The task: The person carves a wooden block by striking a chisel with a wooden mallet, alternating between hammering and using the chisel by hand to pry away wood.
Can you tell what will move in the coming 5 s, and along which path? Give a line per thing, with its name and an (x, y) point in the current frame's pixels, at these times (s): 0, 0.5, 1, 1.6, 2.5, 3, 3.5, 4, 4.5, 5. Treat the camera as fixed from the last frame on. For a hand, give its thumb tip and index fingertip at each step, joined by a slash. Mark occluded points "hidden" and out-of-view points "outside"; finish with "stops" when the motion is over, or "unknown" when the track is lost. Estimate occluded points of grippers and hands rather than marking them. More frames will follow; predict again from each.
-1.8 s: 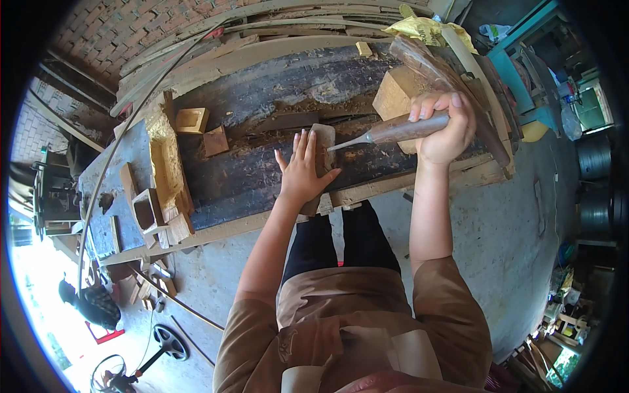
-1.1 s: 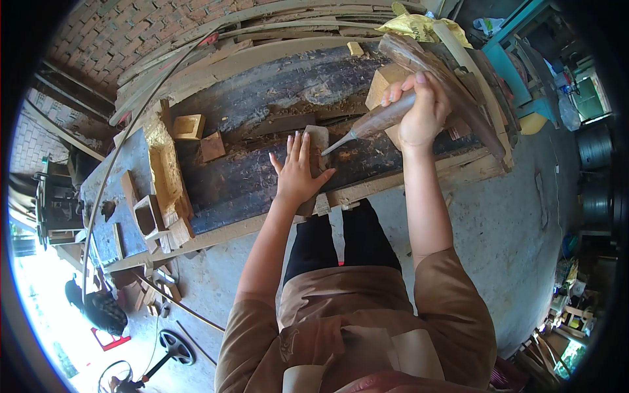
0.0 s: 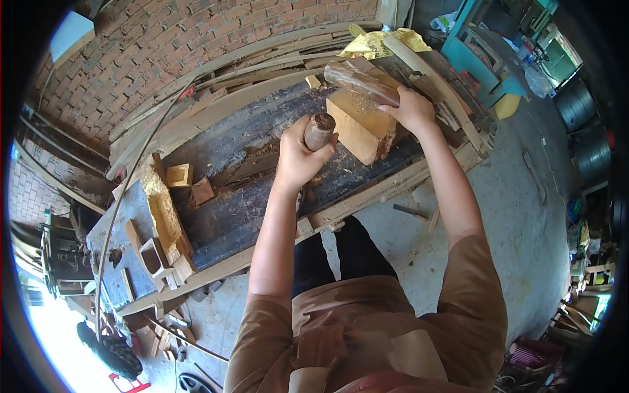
wooden-handled chisel: (317, 134) (322, 133) (315, 133) (314, 135) (321, 135) (314, 134) (313, 135) (309, 135) (307, 136) (290, 155)
wooden club mallet: (378, 90) (395, 121) (430, 113) (401, 136) (405, 122) (408, 118) (445, 121) (392, 74) (365, 78) (382, 93)
small wooden workpiece being carved: hidden hidden hidden hidden hidden hidden (257, 181) (257, 181) (257, 181) (275, 189)
left hand: (334, 138)/(324, 132) (336, 141)/(326, 131) (331, 142)/(320, 132) (329, 144)/(319, 134) (333, 142)/(325, 130) (324, 147)/(319, 133) (324, 148)/(318, 134) (319, 147)/(314, 133) (321, 148)/(312, 135) (298, 190)/(262, 166)
right hand: (383, 108)/(401, 98) (409, 168)/(416, 142) (425, 154)/(435, 137) (421, 181)/(427, 158) (407, 166)/(417, 147) (411, 167)/(421, 144) (399, 169)/(409, 155) (393, 102)/(413, 88) (349, 90)/(360, 70) (282, 122)/(281, 123)

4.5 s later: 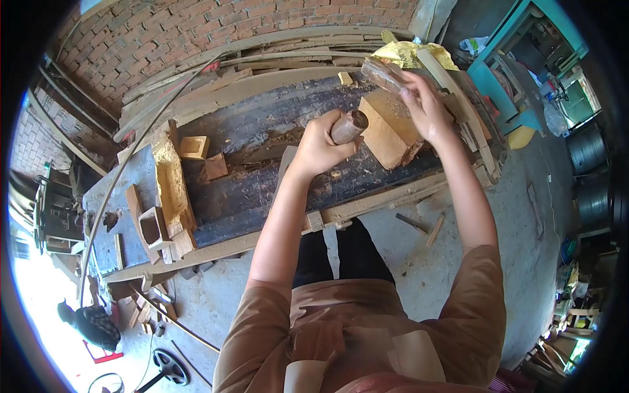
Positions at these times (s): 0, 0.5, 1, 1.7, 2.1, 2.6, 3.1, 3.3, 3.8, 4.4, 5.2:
wooden-handled chisel: (346, 129) (329, 144) (347, 149) (356, 164) (365, 171) (350, 155) (325, 148) (309, 143) (288, 155) (295, 119) (337, 118)
wooden club mallet: (403, 85) (417, 102) (417, 102) (417, 102) (417, 102) (417, 102) (417, 102) (417, 102) (417, 102) (418, 100) (405, 122)
small wooden workpiece being carved: (287, 163) (298, 177) (291, 174) (291, 175) (291, 176) (290, 176) (290, 177) (290, 176) (293, 175) (305, 176) hidden
left hand: (358, 143)/(350, 129) (320, 182)/(286, 152) (309, 185)/(276, 164) unknown
right hand: (393, 93)/(404, 76) (328, 109)/(326, 110) (373, 121)/(364, 112) (395, 146)/(388, 140) (407, 157)/(402, 152) (391, 124)/(385, 117) (340, 111)/(335, 106) (311, 105)/(309, 102) (266, 107)/(263, 101) (388, 80)/(408, 69) (426, 158)/(446, 128)

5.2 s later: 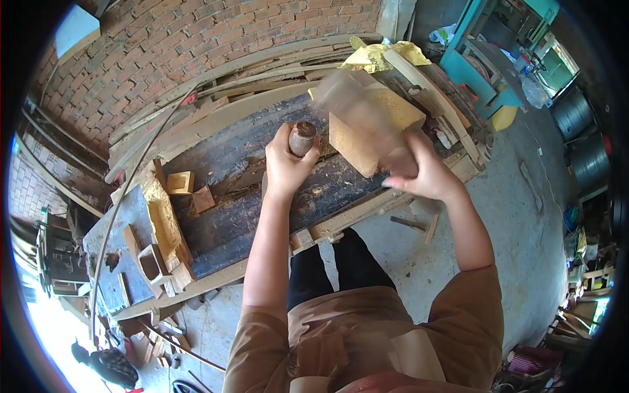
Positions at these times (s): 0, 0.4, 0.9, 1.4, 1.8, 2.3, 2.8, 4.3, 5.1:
wooden-handled chisel: (301, 140) (297, 145) (293, 143) (293, 145) (288, 144) (287, 144) (286, 150) (284, 142) (283, 178)
wooden club mallet: (371, 130) (365, 146) (406, 118) (358, 145) (354, 135) (378, 99) (332, 137) (378, 104) (378, 104)
left hand: (315, 139)/(304, 133) (311, 144)/(300, 140) (305, 150)/(294, 140) (307, 145)/(298, 139) (302, 147)/(291, 142) (300, 149)/(292, 140) (302, 145)/(290, 138) (298, 146)/(289, 137) (291, 218)/(259, 192)
right hand: (395, 163)/(411, 129) (392, 182)/(397, 148) (397, 168)/(406, 144) (390, 180)/(392, 151) (383, 176)/(388, 150) (373, 143)/(387, 113) (364, 172)/(370, 144) (286, 150)/(278, 104) (279, 146)/(276, 138)

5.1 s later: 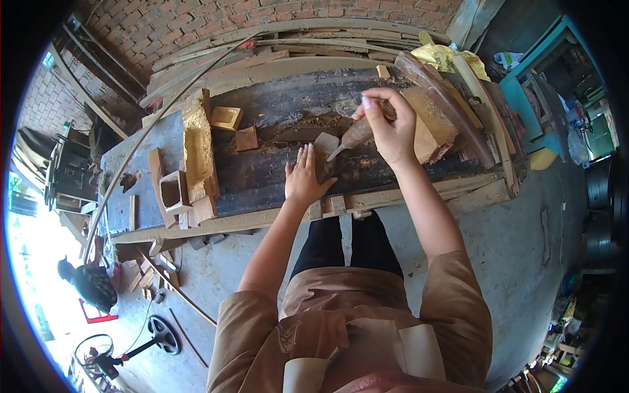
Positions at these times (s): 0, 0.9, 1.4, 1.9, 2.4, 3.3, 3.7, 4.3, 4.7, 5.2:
wooden-handled chisel: (358, 134) (389, 169) (388, 157) (374, 143) (370, 134) (388, 149) (380, 139) (355, 122) (350, 109) (345, 100)
small wooden workpiece being carved: (322, 163) (322, 161) (321, 160) hidden hidden (320, 162) (320, 161) (320, 160) (348, 153) (348, 153)
right hand: (364, 102)/(362, 95) (436, 168)/(433, 159) (442, 142)/(432, 140) (420, 120)/(412, 123) (406, 101)/(399, 105) (440, 125)/(434, 129) (429, 109)/(423, 114) (366, 77)/(360, 80) (340, 86)/(348, 56) (434, 107)/(453, 99)

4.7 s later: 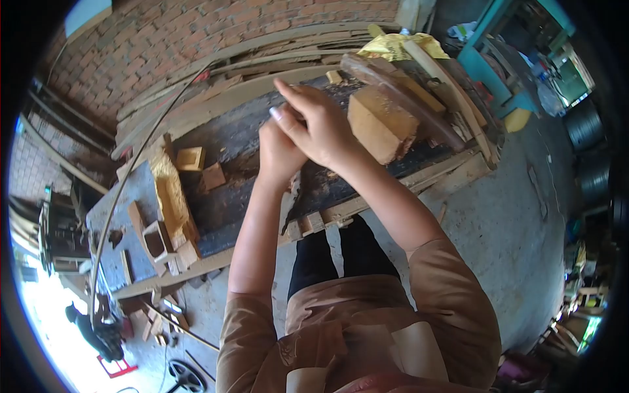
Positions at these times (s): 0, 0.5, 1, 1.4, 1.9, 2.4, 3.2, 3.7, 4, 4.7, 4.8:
wooden-handled chisel: (293, 133) (289, 123) (307, 119) (302, 122) (304, 126) (307, 123) (314, 127) (306, 125) stops
wooden club mallet: (404, 95) (400, 88) (432, 95) (440, 105) (380, 121) (420, 107) (388, 114) (436, 92) (417, 100) (401, 84) (401, 85)
left hand: (317, 126)/(306, 110) (308, 117)/(299, 118) (324, 121)/(312, 119) (319, 125)/(308, 123) (318, 124)/(307, 121) (322, 128)/(311, 123) (326, 133)/(316, 126) (317, 133)/(311, 124) (316, 133)/(310, 125) (320, 128)/(309, 126) (321, 127)/(309, 126)
right hand: (277, 113)/(278, 80) (388, 102)/(408, 88) (413, 135)/(427, 106) (416, 156)/(430, 125) (408, 163)/(412, 131) (407, 156)/(419, 126) (419, 160)/(422, 129) (408, 139)/(423, 111) (399, 154)/(412, 121) (395, 98)/(409, 87) (392, 94)/(409, 78)

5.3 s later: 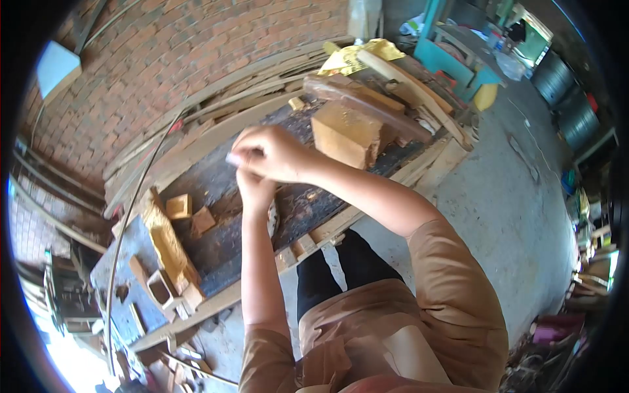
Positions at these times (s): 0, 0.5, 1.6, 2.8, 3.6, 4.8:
wooden-handled chisel: (254, 169) (267, 172) (310, 174) (286, 182) (237, 172) (262, 163)
wooden club mallet: (368, 104) (368, 104) (368, 104) (368, 104) (368, 104) (353, 108)
small wooden workpiece being carved: hidden (266, 212) (264, 211) (265, 214) (257, 226) hidden
left hand: (276, 159)/(268, 151) (284, 218)/(246, 202) (280, 215)/(248, 203) (281, 215)/(247, 204) (260, 174)/(248, 163) (275, 165)/(265, 162)
right hand: (235, 161)/(233, 154) (256, 139)/(258, 149) (346, 133)/(338, 143) (290, 150)/(297, 157) (211, 184)/(209, 141) (373, 158)/(382, 133)

